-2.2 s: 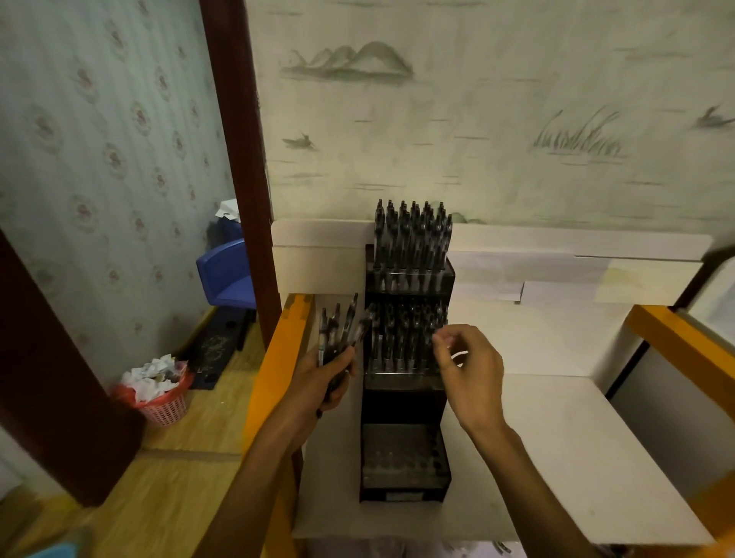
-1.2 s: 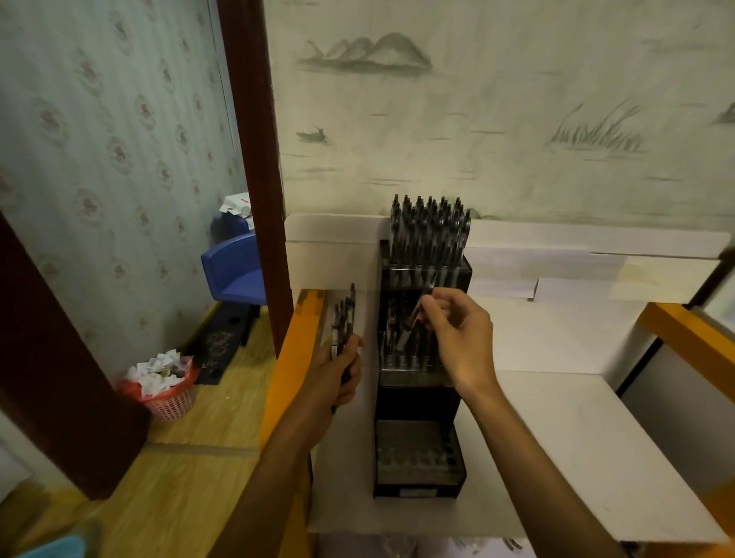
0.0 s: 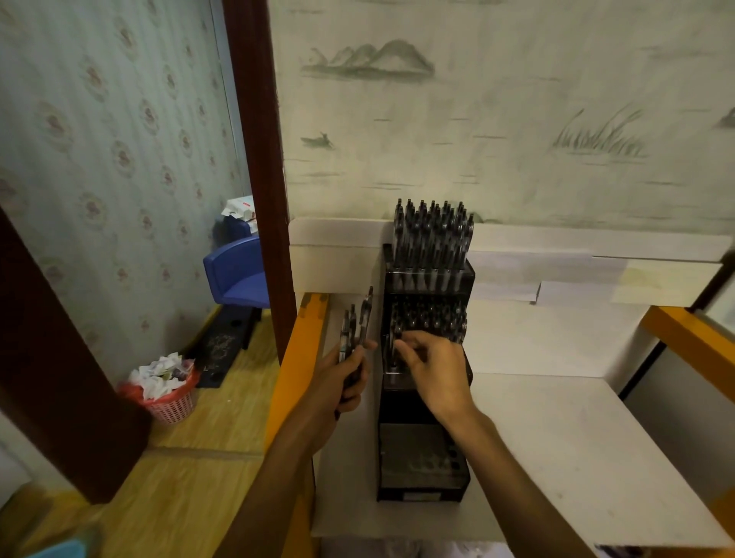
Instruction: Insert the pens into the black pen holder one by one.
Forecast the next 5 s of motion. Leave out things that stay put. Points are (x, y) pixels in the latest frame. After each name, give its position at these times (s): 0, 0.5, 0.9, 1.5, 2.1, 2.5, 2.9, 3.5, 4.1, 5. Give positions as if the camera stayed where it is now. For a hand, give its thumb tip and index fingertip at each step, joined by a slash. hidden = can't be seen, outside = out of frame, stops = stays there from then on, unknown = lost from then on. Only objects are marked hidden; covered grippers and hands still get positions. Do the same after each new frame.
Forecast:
bunch of black pens: (348, 338) (354, 345) (352, 344) (349, 343) (351, 343) (349, 346) (346, 348) (350, 353) (347, 350) hidden
black gel pen: (364, 319) (392, 331) (404, 322) (419, 324) (413, 332) (410, 346) (409, 352) hidden hidden hidden
black gel pen: hidden (364, 333) (361, 332) (358, 326) (364, 327) (371, 329) (380, 332) (390, 339) (437, 329) (423, 350)
left hand: (364, 348)/(376, 346) (373, 355)/(386, 354) (373, 355)/(381, 362) (360, 341)/(380, 338) (362, 346)/(372, 351) (367, 349)/(377, 353) (375, 354)/(378, 355) (382, 356)/(388, 360) (358, 347)/(359, 355) (365, 344)/(380, 344)
right hand: (398, 342)/(398, 332) (403, 323)/(399, 319) (423, 308)/(416, 305) (426, 315)/(425, 302) (416, 322)/(415, 307) (413, 340)/(411, 328) (412, 339)/(413, 335) (403, 332)/(394, 329) (449, 309)/(446, 299) (423, 341)/(422, 333)

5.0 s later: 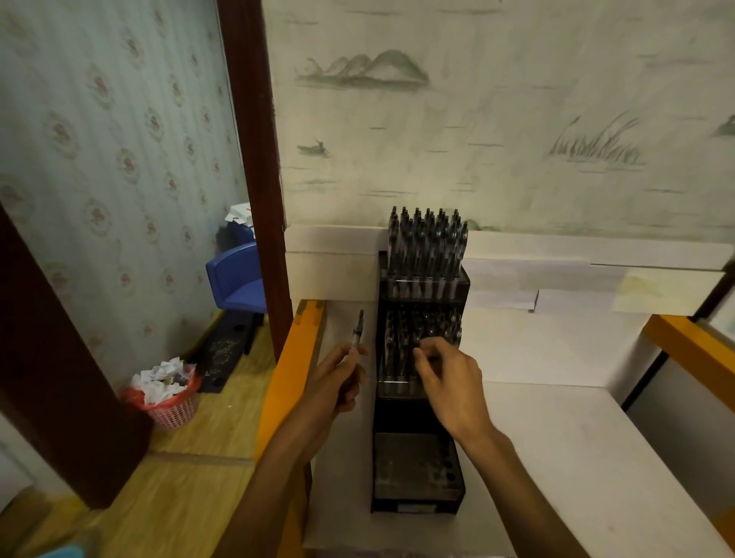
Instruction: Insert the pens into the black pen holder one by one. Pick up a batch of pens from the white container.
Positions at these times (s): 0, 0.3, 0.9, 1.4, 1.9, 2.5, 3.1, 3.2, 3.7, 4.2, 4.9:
black gel pen: (355, 343) (356, 343) (379, 353) (413, 341) (438, 343) (435, 357) hidden hidden hidden hidden hidden
left hand: (358, 352)/(373, 353) (359, 355)/(373, 356) (373, 362)/(384, 373) (370, 364)/(380, 358) (369, 372)/(375, 358) (374, 371)/(380, 359) (411, 379)/(415, 364) (434, 386)/(438, 367) (698, 481)/(691, 451) outside outside
right hand: (416, 350)/(416, 342) (419, 349)/(418, 341) (383, 352)/(377, 346) (425, 323)/(417, 318) (445, 327)/(441, 313) (436, 351)/(434, 338) (471, 381)/(471, 367) (492, 390)/(492, 375) outside outside outside

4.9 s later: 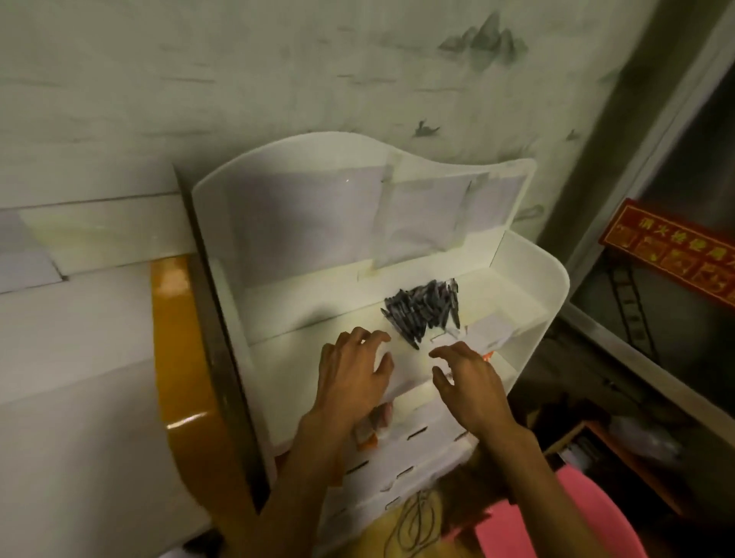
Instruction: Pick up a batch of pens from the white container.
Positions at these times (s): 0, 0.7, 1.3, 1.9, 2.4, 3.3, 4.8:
bunch of black pens: hidden hidden hidden (388, 328) (390, 309) (393, 305) (367, 287)
left hand: (387, 350)/(387, 333) (403, 324)/(394, 317) (409, 308)/(394, 326) (396, 321)/(380, 327) (403, 310)/(392, 313) (397, 302)/(390, 312) (389, 286)/(385, 291)
right hand: (433, 367)/(428, 352) (430, 313)/(424, 306) (434, 294)/(426, 290) (433, 289)/(425, 286) (433, 285)/(425, 282) (436, 284)/(429, 282) (430, 279)/(424, 280)

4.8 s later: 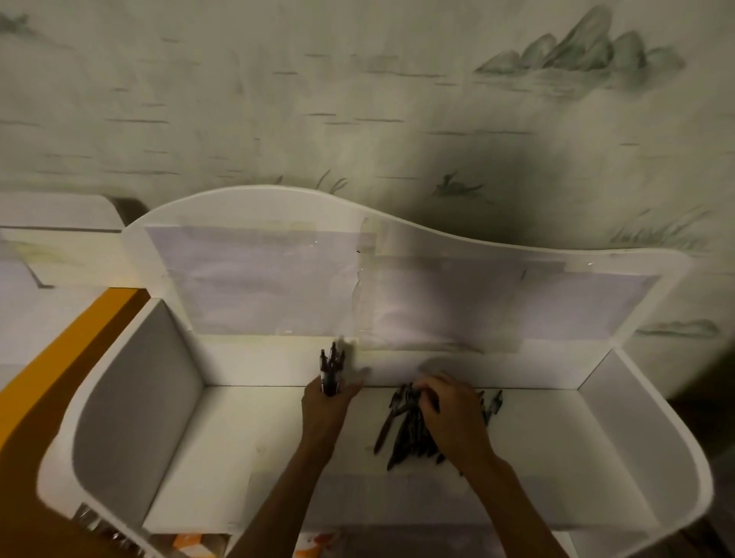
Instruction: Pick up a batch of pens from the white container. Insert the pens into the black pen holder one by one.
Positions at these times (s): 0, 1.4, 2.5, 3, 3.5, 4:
bunch of black pens: (331, 374) (266, 351) outside outside outside outside
left hand: (362, 382)/(352, 388) (282, 363)/(283, 363) outside outside outside outside
right hand: (423, 393)/(414, 390) (340, 362)/(336, 349) outside outside outside outside

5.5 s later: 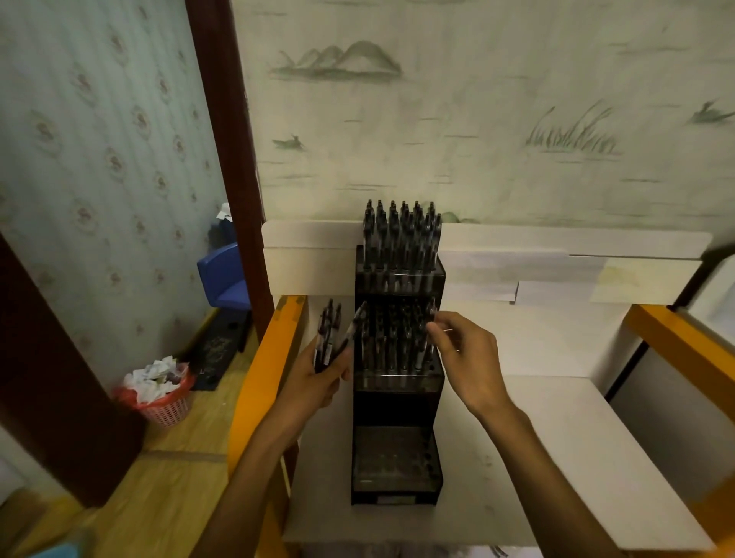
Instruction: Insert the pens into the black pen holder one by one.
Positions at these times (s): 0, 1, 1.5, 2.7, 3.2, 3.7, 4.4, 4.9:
bunch of black pens: (328, 338) (326, 340) (328, 339) (339, 325) (340, 330) (345, 340) (345, 365) (328, 359)
black gel pen: (430, 335) (423, 346) (423, 356) hidden hidden hidden hidden hidden
black gel pen: (350, 330) (351, 333) (352, 331) (443, 321) (439, 332) (436, 350) hidden hidden
black gel pen: hidden hidden hidden hidden hidden (365, 329) (373, 367) (375, 383)
left hand: (349, 350)/(348, 362) (348, 354)/(348, 364) (348, 352)/(348, 370) (356, 330)/(353, 337) (354, 336)/(352, 352) (356, 349)/(368, 357) (356, 373)/(374, 390) (332, 366)/(343, 376)
right hand: (432, 323)/(430, 313) (423, 334)/(422, 331) (422, 350)/(419, 349) (453, 308)/(454, 305) (440, 322)/(444, 318) (434, 345)/(436, 340) (389, 361)/(382, 348) (393, 364)/(392, 353)

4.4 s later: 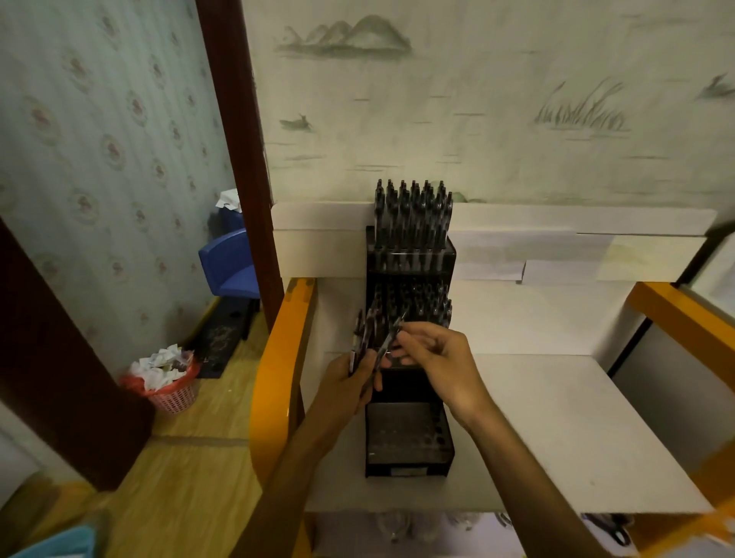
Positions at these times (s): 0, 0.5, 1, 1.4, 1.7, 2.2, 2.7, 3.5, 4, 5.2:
bunch of black pens: (359, 342) (342, 337) (344, 340) (348, 342) (343, 341) (352, 345) (340, 337) (344, 331) (345, 333) hidden
black gel pen: (388, 342) (390, 358) (378, 388) (374, 407) stops
black gel pen: hidden hidden hidden hidden (360, 328) (376, 340) (394, 357) (390, 390) (388, 404) (385, 406)
left hand: (371, 349)/(389, 365) (346, 344)/(357, 353) (349, 344)/(359, 356) (355, 348)/(353, 359) (353, 348)/(356, 358) (366, 356)/(368, 363) (347, 345)/(355, 357) (346, 341)/(358, 345) (348, 345)/(351, 347) (362, 353)/(367, 347)
right hand: (403, 336)/(396, 325) (407, 340)/(405, 329) (384, 374)/(381, 367) (378, 391)/(376, 391) (380, 386)/(376, 384) (388, 334)/(385, 329) (413, 332)/(413, 325) (392, 380)/(389, 374) (391, 393)/(388, 387) (406, 335)/(406, 326)

